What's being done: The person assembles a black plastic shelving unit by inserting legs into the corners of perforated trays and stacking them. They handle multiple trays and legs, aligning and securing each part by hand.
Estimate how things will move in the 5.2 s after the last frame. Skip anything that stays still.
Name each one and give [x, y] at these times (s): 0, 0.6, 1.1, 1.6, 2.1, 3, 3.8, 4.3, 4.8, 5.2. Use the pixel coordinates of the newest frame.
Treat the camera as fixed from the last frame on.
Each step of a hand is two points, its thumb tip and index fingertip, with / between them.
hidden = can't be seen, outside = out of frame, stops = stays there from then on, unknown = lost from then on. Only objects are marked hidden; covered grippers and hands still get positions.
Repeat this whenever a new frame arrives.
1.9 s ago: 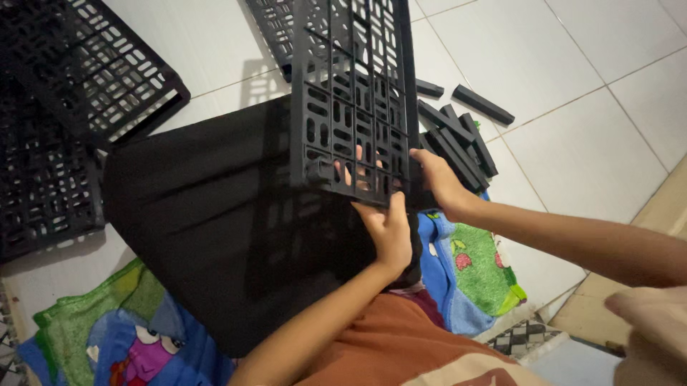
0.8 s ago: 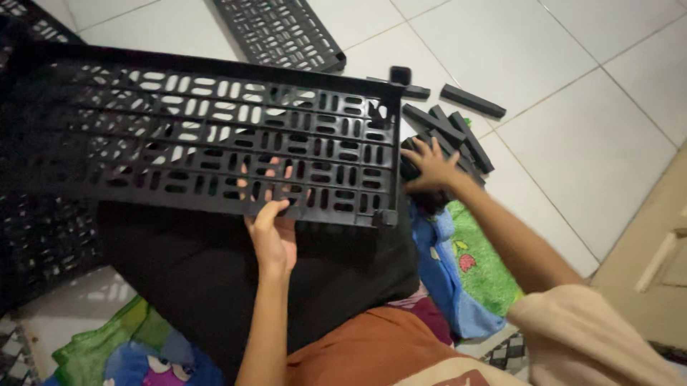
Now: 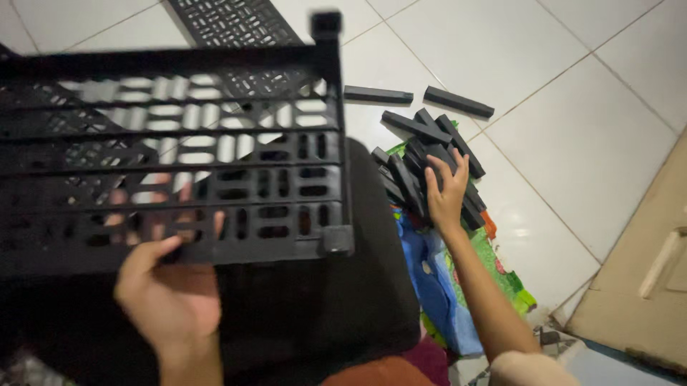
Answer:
black perforated plastic tray: [150, 155] [155, 147] [134, 153] [132, 159] [68, 215] [62, 254] [90, 248] [92, 252] [78, 249] [123, 247]
short black plastic foot: hidden [358, 167] [380, 169] [411, 171] [438, 283] [349, 285] [335, 259] [334, 252] [336, 244] [361, 210]
short black plastic foot: hidden hidden hidden [426, 184] [420, 268] [269, 236] [270, 215] [271, 214] [267, 217] [297, 202]
left hand: [169, 247]/[112, 193] [162, 242]/[132, 189] [172, 234]/[140, 187] [170, 235]/[138, 195] [165, 306]/[94, 241] [201, 283]/[161, 241] [214, 273]/[162, 247] [217, 271]/[163, 250] [220, 273]/[164, 250] [261, 264]/[199, 252]
right hand: [427, 168]/[430, 156] [353, 198]/[349, 168] [355, 200]/[346, 179] [441, 177]/[429, 162] [463, 282]/[431, 256] [379, 251]/[345, 263] [361, 244]/[344, 233] [360, 236]/[343, 230] [348, 202]/[336, 205] [352, 154]/[351, 159]

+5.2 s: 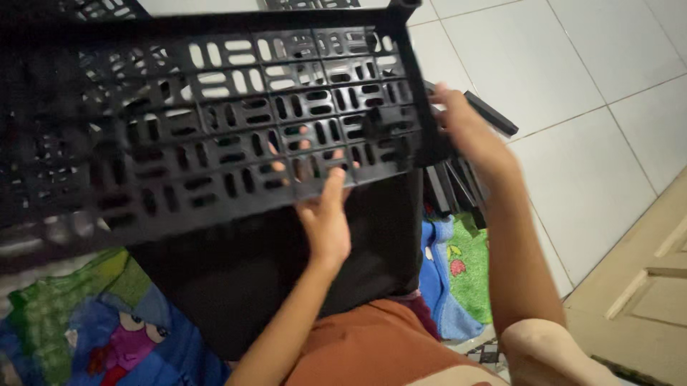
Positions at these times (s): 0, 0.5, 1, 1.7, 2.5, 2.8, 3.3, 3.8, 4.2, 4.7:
black perforated plastic tray: [204, 129] [207, 130] [211, 126] [189, 153] [210, 102] [187, 121] [222, 171] [328, 101] [348, 91] [370, 99]
short black plastic foot: [435, 145] [420, 156] hidden hidden hidden hidden hidden hidden hidden hidden
short black plastic foot: [384, 121] [383, 130] [377, 137] [412, 162] [444, 194] [427, 191] [471, 131] [358, 206] [403, 215] [425, 228]
left hand: [338, 173]/[272, 153] [326, 168]/[327, 147] [310, 164]/[332, 157] [351, 219]/[308, 165] [276, 179]/[212, 170] [187, 203]/[197, 169] outside [301, 220]/[236, 167] [352, 200]/[279, 160] [365, 204]/[305, 167]
right hand: [444, 88]/[425, 100] [422, 118]/[422, 132] [415, 126]/[414, 137] [403, 185]/[402, 144] [438, 209]/[435, 176] [416, 190]/[416, 172] [455, 118]/[455, 102] [361, 215]/[374, 180] [401, 223]/[407, 196] [409, 232]/[413, 209]

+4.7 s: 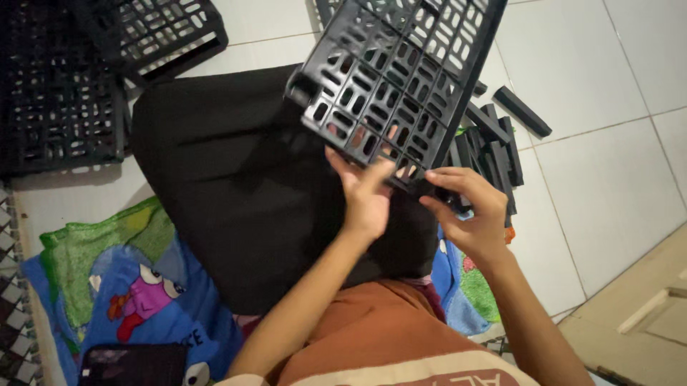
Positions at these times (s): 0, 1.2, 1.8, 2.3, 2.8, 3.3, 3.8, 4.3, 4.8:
black perforated plastic tray: [408, 64] [394, 52] [399, 15] [406, 17] [381, 22] [390, 20] [395, 13] outside outside
left hand: [387, 166]/[337, 126] [421, 195]/[388, 143] [220, 239]/[203, 227] [210, 244]/[201, 238] [203, 239]/[200, 236] [262, 146]/[242, 105] [323, 59]/[301, 38] [309, 19]/[297, 4] outside
right hand: [425, 199]/[433, 173] [476, 129]/[474, 134] [470, 139]/[483, 134] [477, 140]/[486, 140] [477, 129]/[464, 143] [474, 130]/[470, 137] [470, 133]/[470, 143] [490, 100]/[483, 113] outside

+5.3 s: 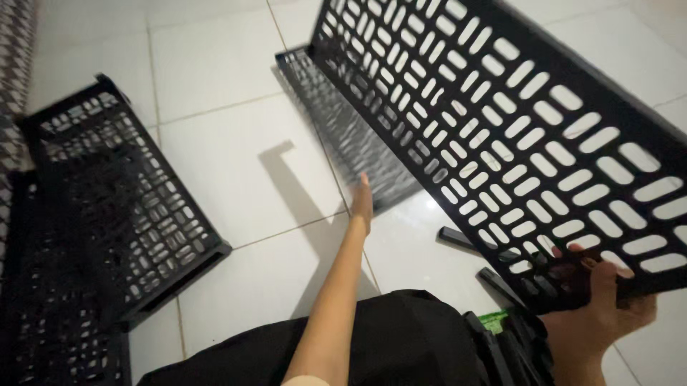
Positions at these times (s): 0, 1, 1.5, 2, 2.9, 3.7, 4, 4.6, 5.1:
black perforated plastic tray: [505, 129] [390, 204] [390, 202] [415, 218] [369, 212] [353, 224] [372, 214] stops
black perforated plastic tray: [354, 134] [435, 93] stops
black perforated plastic tray: [123, 198] [123, 198] [123, 198] [182, 205] [100, 240] [148, 217] stops
black square plastic leg: hidden hidden hidden hidden hidden [553, 327] [667, 323] [622, 296] [598, 287]
left hand: [361, 179]/[358, 186] [280, 207]/[254, 218] [265, 250]/[271, 265] [217, 278]/[228, 276] [22, 375]/outside [415, 268]/[408, 241] outside/[649, 292] [664, 282]/[643, 293] [638, 274]/[620, 279]
right hand: [596, 265]/[587, 269] [506, 218]/[494, 223] [503, 224]/[504, 232] [531, 251]/[529, 263] [476, 243]/[494, 234] [546, 322]/[551, 300] outside [556, 375]/[607, 340] [569, 370]/[601, 344]

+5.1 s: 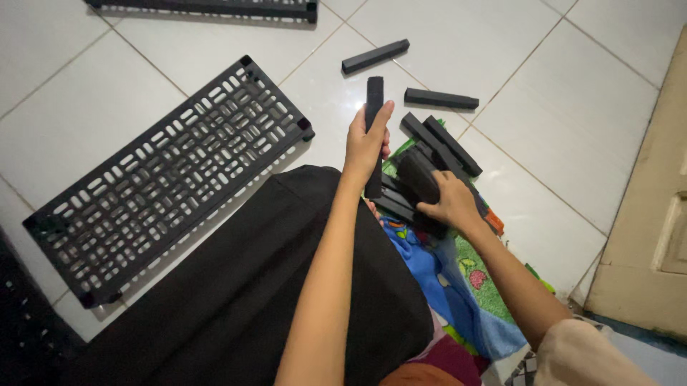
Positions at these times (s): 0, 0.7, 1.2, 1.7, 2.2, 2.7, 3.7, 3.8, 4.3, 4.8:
black square plastic leg: [374, 134] [276, 232] outside outside outside outside [17, 305] [16, 310] outside [13, 319]
black square plastic leg: [424, 177] [436, 161] [180, 67] [129, 207] [138, 174] [190, 223] [174, 175] [177, 171] [179, 174] [141, 178]
black square plastic leg: [413, 182] [424, 176] [92, 131] [90, 239] [93, 202] [146, 253] [98, 223] stops
black square plastic leg: [429, 214] [454, 258] [200, 289] [102, 253] [67, 239] [64, 246] [60, 259] stops
left hand: [390, 104]/[389, 115] [285, 192]/[298, 187] outside outside outside/[6, 288] outside [72, 287]/[61, 286] [72, 288]/[64, 290] [43, 281]/[40, 299] [40, 276]/[58, 294]
right hand: [420, 206]/[433, 171] [423, 185]/[418, 163] [208, 140]/[146, 62] [169, 209]/[119, 191] [176, 188]/[141, 165] [222, 233]/[170, 228] [174, 197]/[173, 170] [179, 195]/[181, 169] [179, 196]/[182, 169] [142, 195]/[142, 172]

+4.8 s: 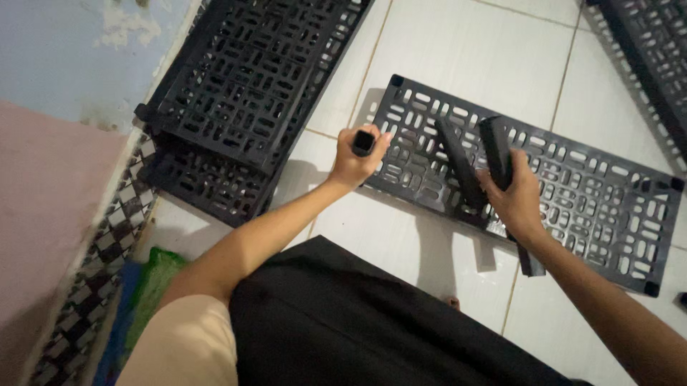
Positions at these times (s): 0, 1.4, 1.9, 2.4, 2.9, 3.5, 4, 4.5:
black square plastic leg: [363, 150] [368, 157] [375, 152] [341, 206] stops
black square plastic leg: [498, 161] [498, 73] [432, 119] [380, 105] [362, 65] [355, 60] [373, 59] [376, 64]
black square plastic leg: [459, 163] [459, 163] [459, 163] [459, 163] [445, 179] [462, 172] [473, 177] outside
left hand: [389, 137]/[375, 157] [395, 142]/[381, 156] [395, 149]/[390, 153] [402, 85]/[406, 64] [388, 39]/[377, 65] [376, 33]/[371, 59] [403, 52]/[385, 69] [401, 54]/[394, 65]
right hand: [481, 170]/[500, 157] [409, 85]/[439, 111] [388, 121]/[405, 130] [385, 121]/[386, 92] [432, 183]/[443, 160] [447, 154]/[447, 159] [455, 150]/[453, 157] outside

